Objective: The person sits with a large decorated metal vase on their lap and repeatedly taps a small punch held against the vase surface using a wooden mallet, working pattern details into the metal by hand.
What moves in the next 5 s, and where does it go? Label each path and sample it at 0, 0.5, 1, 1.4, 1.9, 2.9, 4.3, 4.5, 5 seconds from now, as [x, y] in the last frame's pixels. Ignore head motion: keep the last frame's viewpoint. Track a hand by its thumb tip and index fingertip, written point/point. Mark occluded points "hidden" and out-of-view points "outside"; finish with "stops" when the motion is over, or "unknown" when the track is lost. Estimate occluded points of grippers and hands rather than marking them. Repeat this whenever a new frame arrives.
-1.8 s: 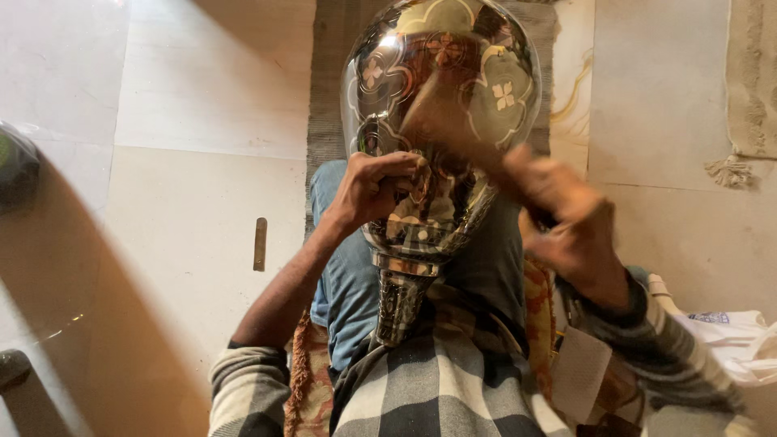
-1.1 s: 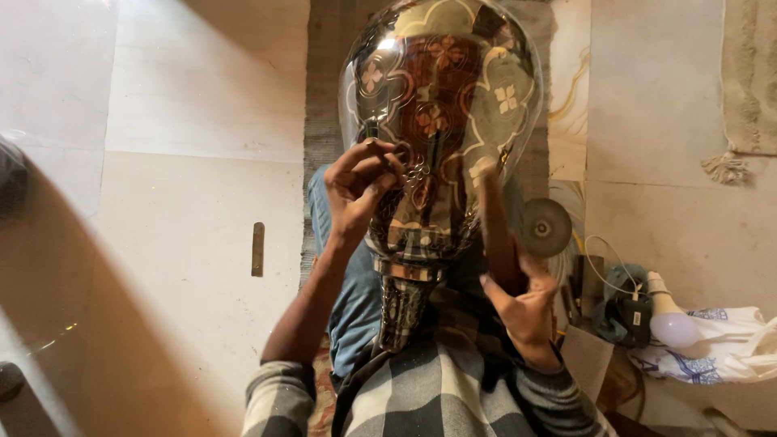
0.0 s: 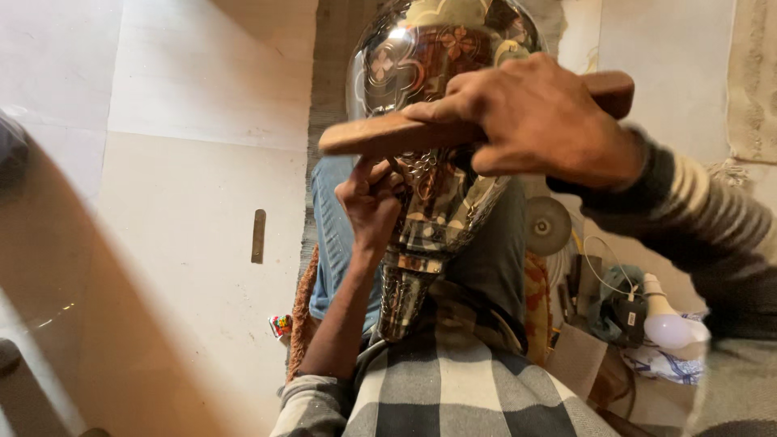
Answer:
wooden mallet stick: [476, 118] [430, 103] [408, 116] [411, 124] [418, 105] [499, 240] [434, 114] [421, 132] [412, 140]
small metal punch: [391, 165] [378, 166] [379, 174] [384, 171] [401, 169] [400, 159] [379, 180] [380, 185] [383, 189]
left hand: [384, 176]/[385, 140] [386, 175]/[374, 152] [389, 179]/[374, 162] [386, 188]/[376, 158] [393, 175]/[399, 154] [400, 170]/[401, 144] [388, 189]/[372, 168] [389, 189]/[372, 176] [393, 194]/[377, 182]
right hand: [482, 137]/[416, 92] [430, 130]/[388, 93] [424, 145]/[354, 96] [410, 149]/[358, 106] [479, 148]/[409, 98] [491, 274]/[506, 231] [431, 151]/[360, 102] [421, 159]/[355, 122] [387, 183]/[342, 119]

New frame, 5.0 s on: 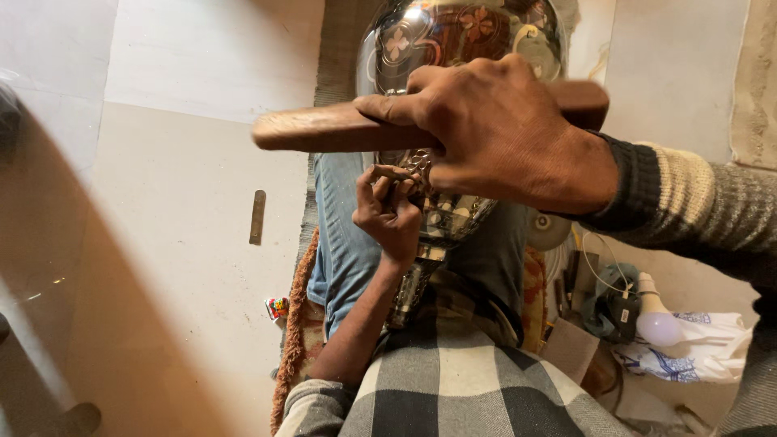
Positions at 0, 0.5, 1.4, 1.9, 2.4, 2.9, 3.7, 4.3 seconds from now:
wooden mallet stick: [431, 120] [419, 121] [506, 161] [564, 258] [511, 214] [519, 115] [483, 116] [462, 129]
small metal punch: [392, 174] [402, 170] [442, 156] [467, 191] [393, 165] [402, 167] [404, 175] [410, 176]
left hand: [402, 179]/[387, 166] [397, 179]/[398, 161] [426, 175]/[446, 165] [430, 185]/[465, 190] [400, 178]/[397, 150] [392, 182]/[399, 149] [402, 177]/[396, 161] [409, 177]/[396, 166]
right hand: [402, 164]/[361, 93] [416, 148]/[371, 104] [548, 213]/[529, 140] [538, 281]/[550, 249] [498, 253]/[513, 213] [487, 138]/[442, 85] [449, 153]/[384, 104] [447, 158]/[401, 107]

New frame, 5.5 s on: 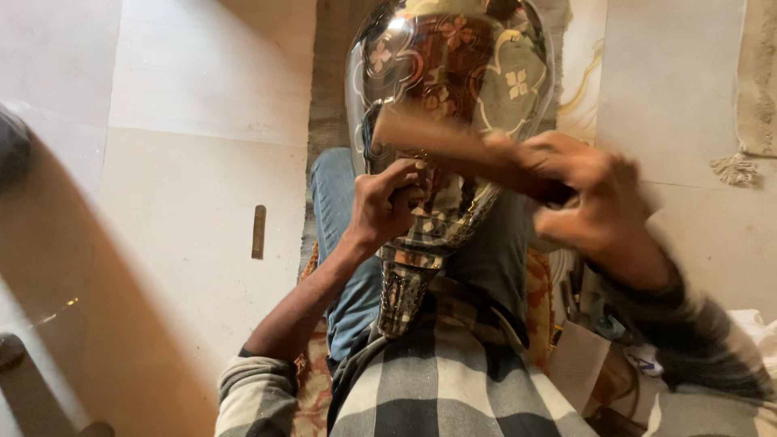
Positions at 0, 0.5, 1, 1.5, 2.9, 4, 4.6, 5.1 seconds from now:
wooden mallet stick: [492, 160] [507, 216] [460, 167] [474, 130] [508, 195] [462, 103] [469, 93] [446, 72]
small metal punch: [419, 171] [422, 159] [388, 177] [398, 190] [429, 122] [409, 134] [411, 126] [415, 122]
left hand: [407, 180]/[421, 168] [408, 167]/[420, 157] [387, 199]/[389, 167] [392, 193]/[387, 172] [409, 128]/[435, 108] [394, 150]/[398, 114] [397, 144]/[411, 113] [406, 139]/[417, 113]
right hand: [543, 197]/[502, 150] [507, 258]/[515, 215] [494, 210]/[475, 147] [444, 157]/[377, 120] [503, 245]/[516, 206] [499, 125]/[437, 73] [500, 107]/[446, 49] [508, 112]/[457, 51]

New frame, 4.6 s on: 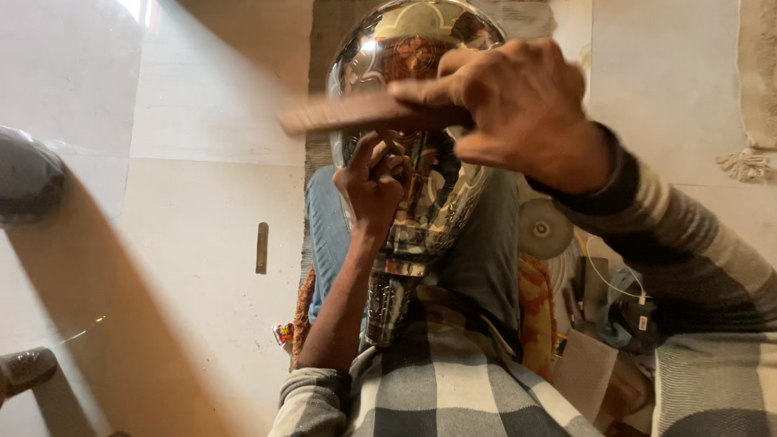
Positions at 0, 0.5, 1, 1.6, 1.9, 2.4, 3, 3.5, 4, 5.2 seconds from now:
wooden mallet stick: [427, 107] [408, 89] [415, 86] [492, 158] [502, 228] [516, 207] [460, 132] [420, 97] [406, 98] [482, 186]
small metal punch: [388, 141] [393, 137] [402, 137] [433, 161] [452, 178] [434, 158] [400, 159] [392, 157] [399, 152] [431, 173]
left hand: [377, 158]/[387, 129] [386, 153]/[394, 128] [391, 150]/[406, 130] [414, 165]/[435, 158] [429, 173]/[449, 179] [417, 166]/[439, 154] [382, 170]/[391, 140] [377, 176]/[380, 140] [384, 165]/[389, 141] [416, 175]/[434, 171]
right hand: [460, 117]/[400, 68] [472, 122]/[415, 69] [476, 133]/[431, 76] [504, 212]/[509, 152] [500, 271]/[523, 235] [502, 258]/[532, 223] [518, 158]/[462, 105] [478, 153]/[445, 87] [472, 147]/[414, 82] [505, 228]/[520, 182]

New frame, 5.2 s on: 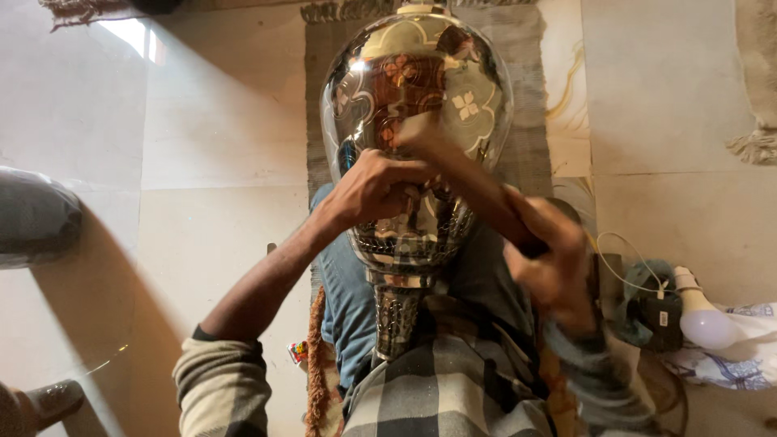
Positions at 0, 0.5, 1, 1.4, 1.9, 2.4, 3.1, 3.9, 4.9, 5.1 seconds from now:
wooden mallet stick: [480, 192] [500, 266] [491, 227] [478, 179] [414, 132] [405, 159] [437, 157] [453, 128] [493, 195] [470, 168]
small metal punch: [429, 182] [436, 161] [421, 180] [420, 180] [399, 182] [392, 183] [399, 190] [418, 183] [431, 192] [412, 195]
left hand: [414, 185]/[432, 181] [412, 186]/[435, 159] [402, 184]/[423, 163] [405, 184]/[425, 165] [382, 190]/[391, 167] [380, 194]/[381, 162] [383, 193]/[391, 169] [397, 194]/[420, 173] [408, 208]/[427, 191] [396, 200]/[413, 182]
right hand: [508, 233]/[518, 185] [482, 303]/[503, 273] [484, 274]/[500, 235] [524, 221]/[513, 173] [485, 175]/[426, 122] [469, 183]/[413, 136] [463, 167]/[405, 121] [504, 198]/[480, 131] [523, 245]/[518, 193] [515, 211]/[499, 156]

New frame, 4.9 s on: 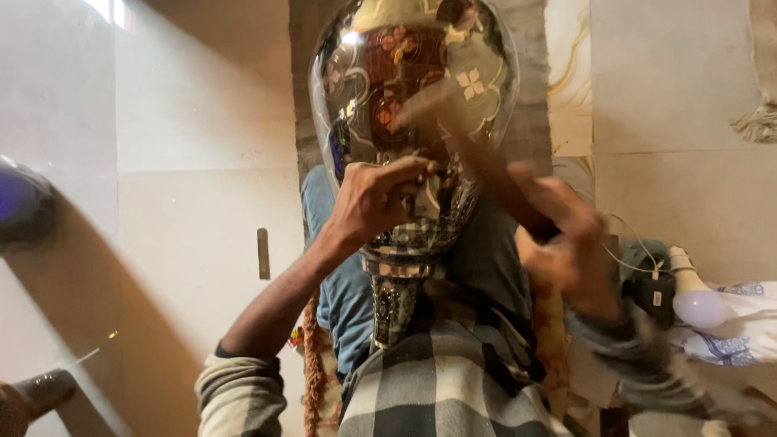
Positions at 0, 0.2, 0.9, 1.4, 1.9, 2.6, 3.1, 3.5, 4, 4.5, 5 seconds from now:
wooden mallet stick: [495, 176] [472, 148] [434, 138] [482, 154] [468, 120] [465, 122] [475, 187] [500, 228] [519, 284] [497, 256] [478, 195]
small metal punch: [429, 172] [409, 176] [393, 181] [399, 165] [405, 177] [417, 176] [426, 191] [448, 208] [447, 239] [440, 227] [421, 217]
left hand: [405, 189]/[424, 171] [392, 181]/[410, 163] [377, 203]/[388, 172] [396, 179]/[398, 154] [389, 176]/[405, 161] [402, 185]/[419, 165] [406, 200]/[430, 185] [426, 214]/[452, 205] [430, 234]/[454, 238] [421, 229]/[450, 219] [397, 225]/[420, 208]
right hand: [526, 229]/[522, 175] [519, 194]/[506, 135] [474, 150]/[411, 119] [471, 214]/[482, 173] [508, 191]/[503, 130] [511, 192]/[488, 120] [518, 233]/[517, 181] [511, 272]/[526, 238] [482, 300]/[495, 289] [493, 292]/[505, 274] [503, 245]/[494, 200]

